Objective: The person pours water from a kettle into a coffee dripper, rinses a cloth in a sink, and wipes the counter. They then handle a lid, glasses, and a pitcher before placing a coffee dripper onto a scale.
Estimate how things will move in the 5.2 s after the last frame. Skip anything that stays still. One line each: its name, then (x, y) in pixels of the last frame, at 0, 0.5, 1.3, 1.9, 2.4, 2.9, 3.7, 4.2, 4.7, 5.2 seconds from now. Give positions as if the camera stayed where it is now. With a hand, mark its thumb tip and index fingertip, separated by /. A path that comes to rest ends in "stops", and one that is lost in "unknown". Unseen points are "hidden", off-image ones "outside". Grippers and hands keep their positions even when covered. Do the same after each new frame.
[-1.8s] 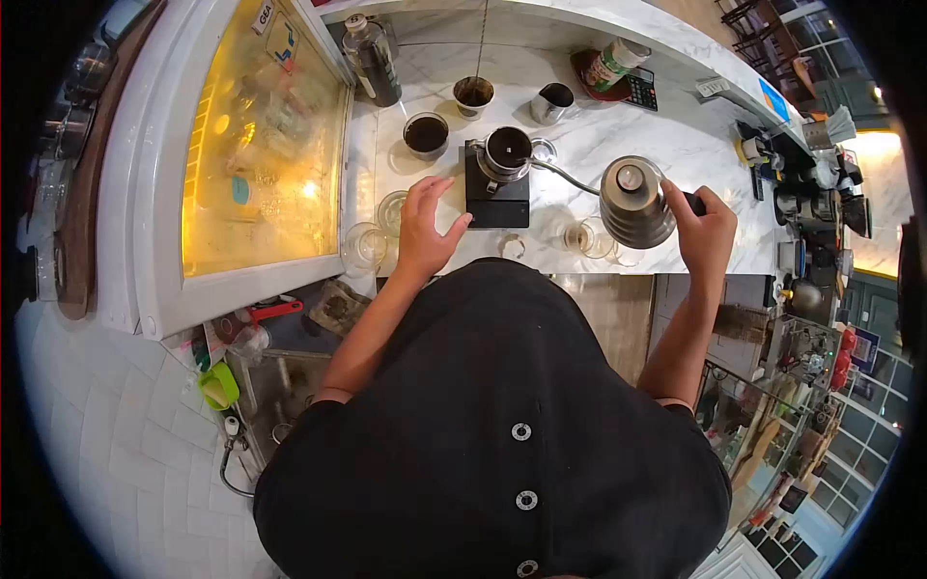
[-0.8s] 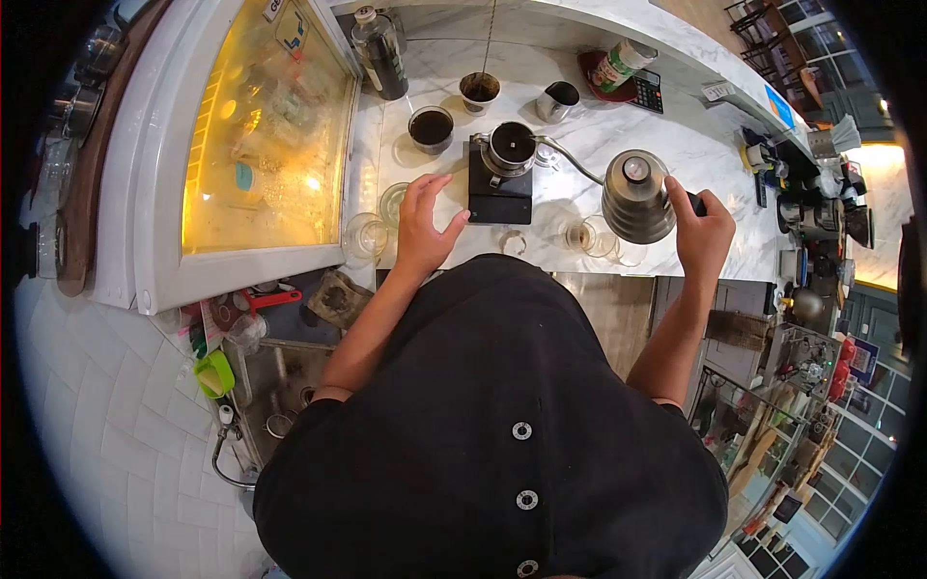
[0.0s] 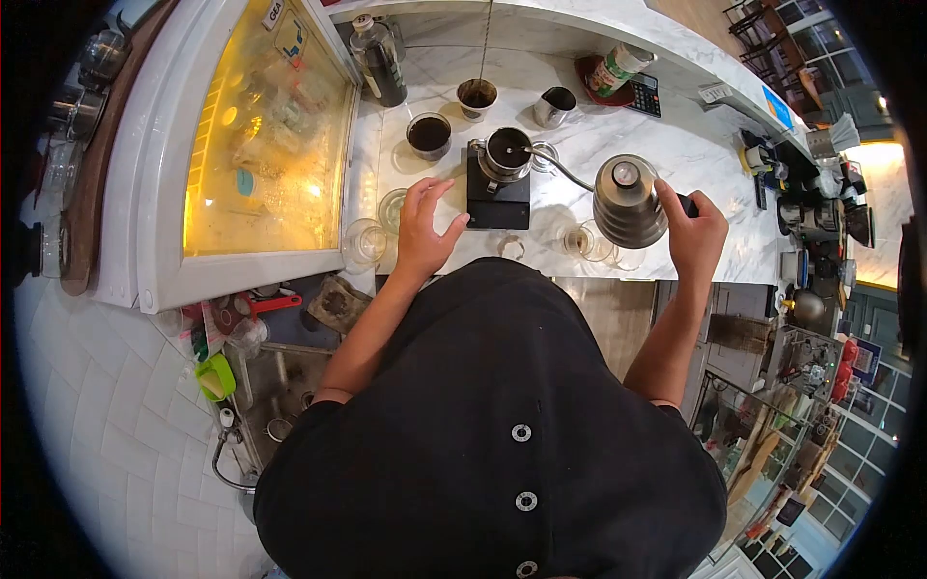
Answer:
right hand: (660, 185)/(675, 215) (663, 187)/(677, 216) (659, 189)/(675, 219) (655, 192)/(669, 220) (653, 194)/(667, 221) (653, 200)/(665, 227) (653, 202)/(667, 227) (649, 199)/(664, 223) (649, 195)/(663, 222) (666, 200)/(675, 229)

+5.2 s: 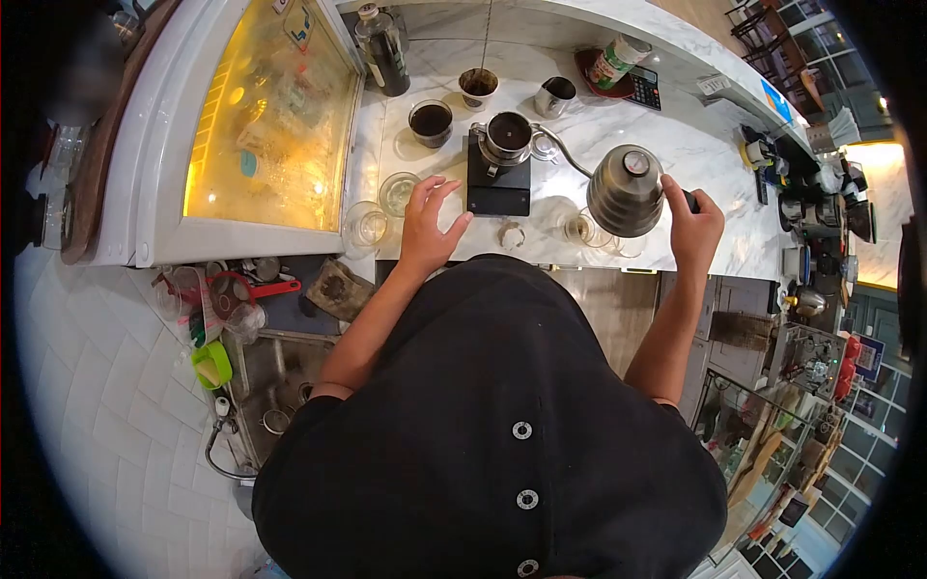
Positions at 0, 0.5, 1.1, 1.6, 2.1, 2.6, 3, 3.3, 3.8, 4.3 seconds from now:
steel gooseneck kettle: (626, 191) (632, 181) (629, 160) (626, 171) stops
round metal dripper lid: (543, 146) (543, 146) (543, 146) (543, 146) (543, 146) (538, 144) (539, 149) (541, 151) (539, 175) hidden
right hand: (665, 178)/(675, 208) (690, 182)/(685, 206) (668, 161)/(661, 182) (662, 169)/(656, 191) (667, 162)/(673, 169) (532, 159)/(543, 131) (532, 165)/(555, 136) (532, 168)/(556, 140) (532, 189)/(551, 161) (546, 200)/(546, 195)

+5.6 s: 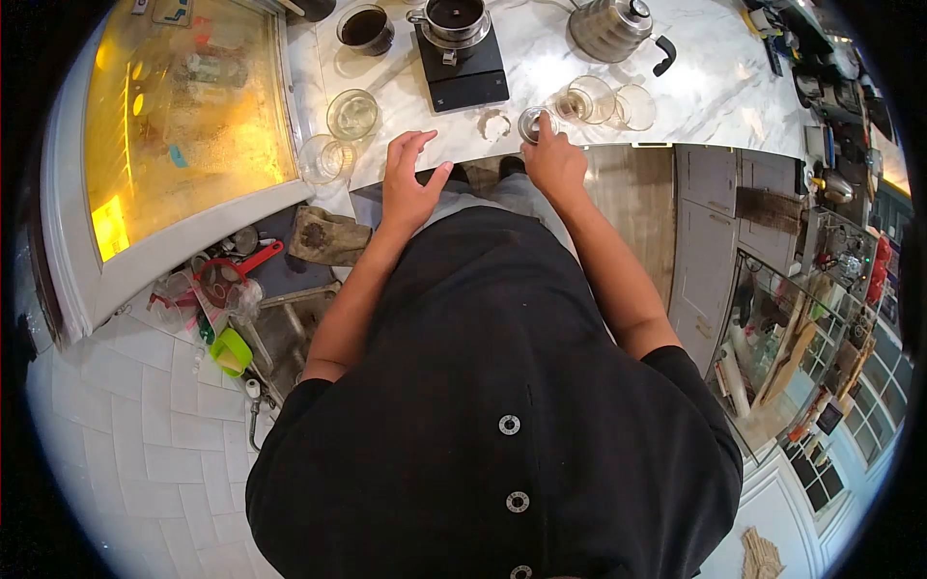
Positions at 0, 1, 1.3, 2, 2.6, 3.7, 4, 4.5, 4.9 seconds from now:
round metal dripper lid: (535, 124) (520, 62) outside (452, 7) stops
stained olive-brown cloth: (329, 236) (329, 236) (329, 236) (329, 236) (329, 236) (311, 242) (309, 225) (390, 224) (494, 193)
right hand: (526, 147)/(546, 116) (542, 91)/(541, 62) (492, 13)/outside (487, 38)/(474, 2) (489, 44)/outside (328, 283)/(296, 254) (329, 254)/(297, 240) (396, 224)/(378, 207) (526, 185)/(507, 168)

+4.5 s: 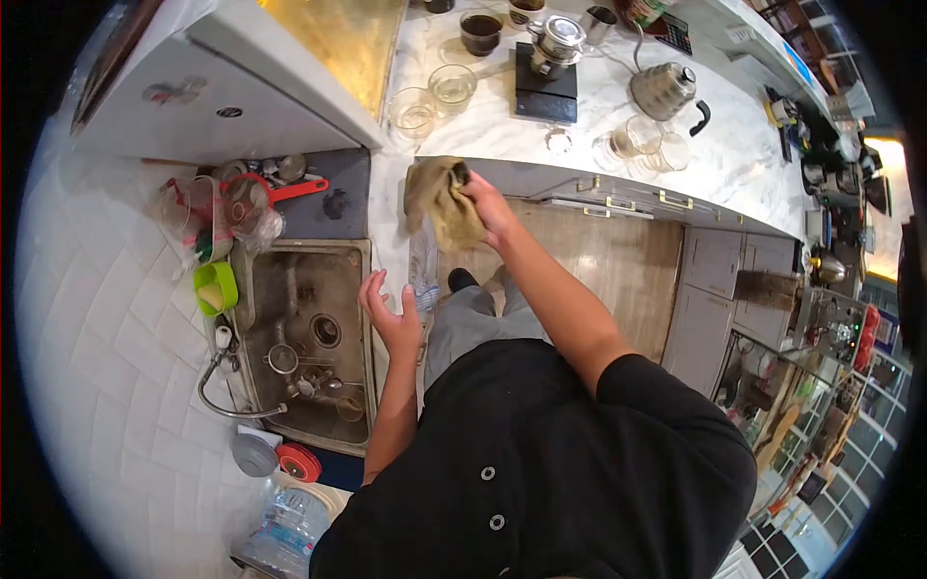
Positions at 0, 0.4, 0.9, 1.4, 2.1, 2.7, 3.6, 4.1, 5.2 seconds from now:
stained olive-brown cloth: (440, 201) (550, 193) (581, 153) (573, 137) (484, 151) (476, 140) (545, 143) (512, 136) (507, 230)
left hand: (407, 289)/(383, 271) (436, 261)/(415, 239) (471, 230)/(453, 205) (500, 198)/(484, 173) (458, 197)/(447, 173) (450, 199)/(439, 173) (436, 198)/(424, 175) (448, 204)/(438, 180) (465, 235)/(465, 209)
right hand: (459, 188)/(445, 171) (590, 177)/(575, 162) (587, 144)/(606, 125) (580, 150)/(584, 122) (491, 169)/(488, 138) (479, 165)/(473, 135) (549, 160)/(557, 131) (513, 155)/(512, 127) (514, 223)/(489, 173)

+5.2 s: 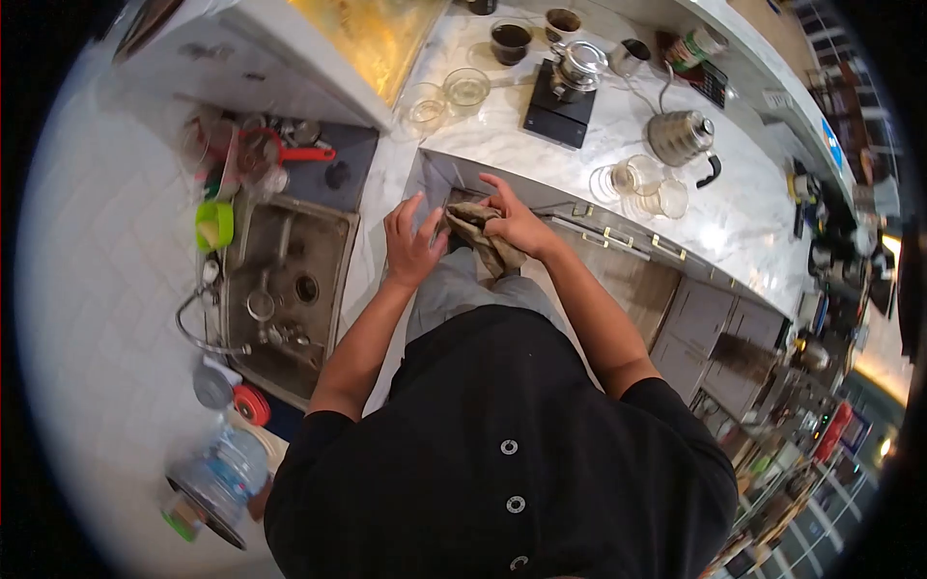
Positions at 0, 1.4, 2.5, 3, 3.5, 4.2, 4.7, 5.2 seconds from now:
stained olive-brown cloth: (484, 236) (288, 316) (280, 320) (286, 320) (300, 325) (276, 331) (284, 326) (284, 325)
left hand: (442, 232)/(442, 207) (289, 337)/(275, 319) (274, 326)/(262, 317) (284, 337)/(280, 331) (313, 336)/(312, 328) (278, 335)/(259, 328) (282, 335)/(276, 330) (292, 336)/(292, 327)
right hand: (488, 231)/(478, 179) (309, 321)/(301, 309) (293, 333)/(294, 327) (301, 322)/(297, 311) (297, 320)/(294, 317) (297, 339)/(296, 333) (302, 333)/(304, 327) (284, 319)/(280, 316)

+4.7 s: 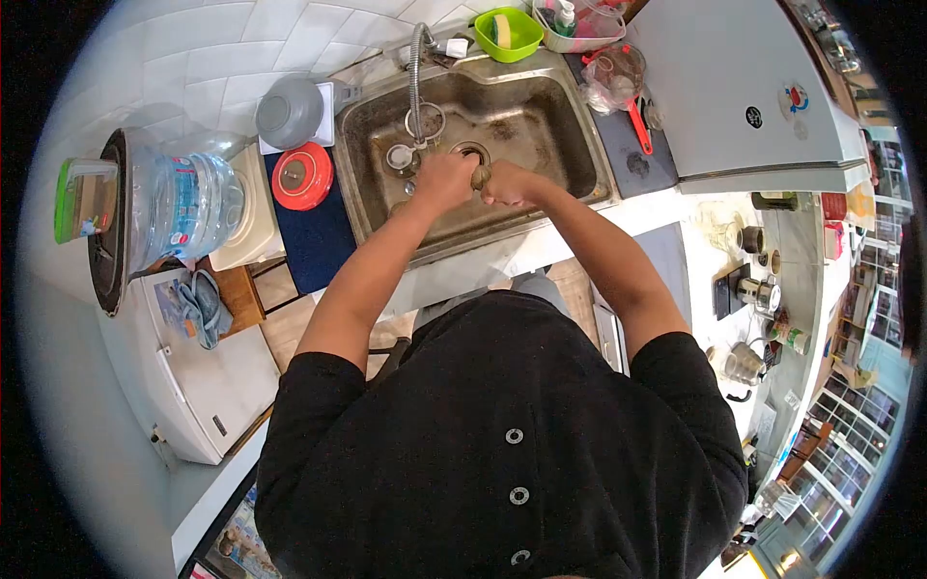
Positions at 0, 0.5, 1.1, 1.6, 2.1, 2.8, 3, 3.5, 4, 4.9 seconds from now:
stained olive-brown cloth: (479, 177) (477, 175) (475, 179) (472, 184) (486, 194) (628, 305) (651, 354) (692, 348) (714, 334) (721, 287)
left hand: (468, 181)/(470, 170) (471, 191)/(469, 183) (485, 204)/(480, 205) (478, 206)/(473, 210) (477, 212)/(468, 182) (615, 291)/(625, 272) (648, 336)/(664, 324) (664, 318)/(667, 300) (683, 298)/(680, 291) (672, 263)/(670, 260)
right hand: (485, 202)/(490, 201) (493, 175)/(487, 167) (478, 164)/(479, 158) (478, 170)/(475, 165) (500, 205)/(496, 178) (646, 306)/(632, 314) (664, 355)/(656, 338) (683, 355)/(697, 349) (695, 335)/(718, 337) (705, 301)/(721, 286)

